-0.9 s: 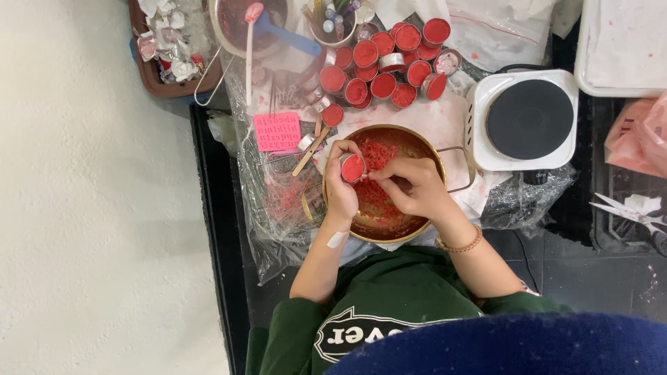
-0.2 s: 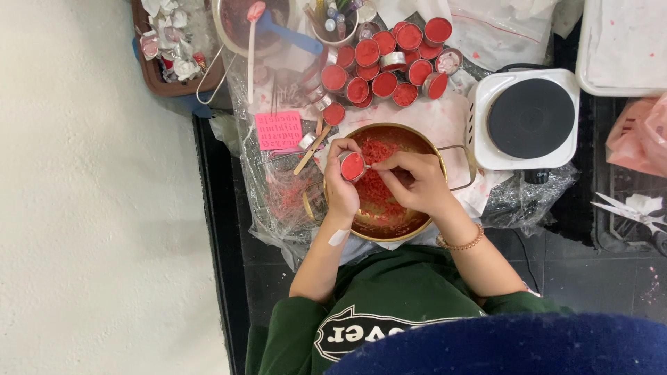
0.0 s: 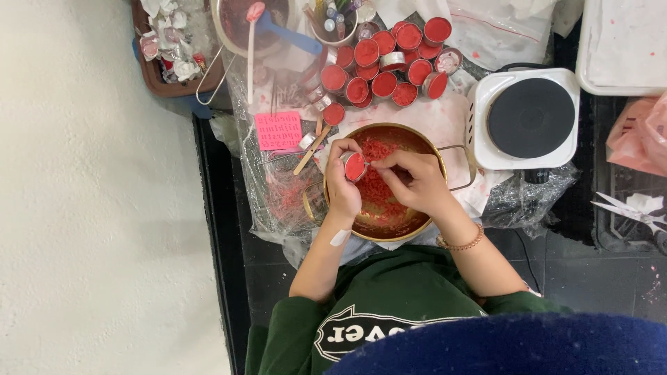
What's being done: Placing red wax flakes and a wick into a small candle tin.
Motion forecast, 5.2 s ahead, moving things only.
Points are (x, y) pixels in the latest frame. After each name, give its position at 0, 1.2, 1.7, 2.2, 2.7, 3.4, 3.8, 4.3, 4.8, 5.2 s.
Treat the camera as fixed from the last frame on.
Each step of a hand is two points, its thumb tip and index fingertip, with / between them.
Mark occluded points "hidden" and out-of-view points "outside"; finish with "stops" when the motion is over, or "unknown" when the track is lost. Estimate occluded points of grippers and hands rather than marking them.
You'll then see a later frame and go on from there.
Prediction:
small metal candle tin with red wax: (354, 167) (370, 174) (387, 185) (368, 175) (377, 174) (365, 163) (370, 164) (371, 159) stops
thin short wick pin: (369, 167) hidden hidden (378, 170) (385, 161) (386, 155) (387, 160) (382, 163) (385, 165) (391, 161)
left hand: (334, 156)/(356, 151) (359, 155)/(377, 164) (378, 167)/(391, 171) (356, 154)/(378, 172) (368, 160)/(384, 157) (376, 166)/(375, 160) (364, 165)/(372, 152) (377, 176)/(358, 155) (383, 173)/(370, 146) (365, 167)/(363, 143)
right hand: (380, 170)/(379, 166) (394, 169)/(389, 168) (400, 167)/(396, 166) (392, 178)/(386, 170) (397, 165)/(396, 161) (396, 165)/(395, 159) (400, 169)/(398, 160) (396, 170)/(392, 161) (394, 173)/(394, 164) (400, 167)/(400, 162)

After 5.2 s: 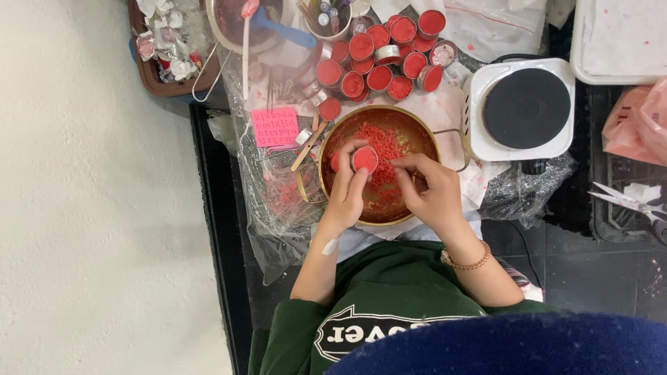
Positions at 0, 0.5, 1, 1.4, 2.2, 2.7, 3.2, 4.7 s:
small metal candle tin with red wax: (365, 160) (370, 167) (377, 168) (378, 167) (375, 167) (364, 164) (371, 171) (376, 175)
left hand: (363, 169)/(361, 145) (375, 175)/(368, 151) (383, 175)/(375, 153) (383, 175)/(376, 152) (378, 173)/(376, 153) (365, 172)/(357, 148) (379, 176)/(366, 155) (376, 181)/(380, 160)

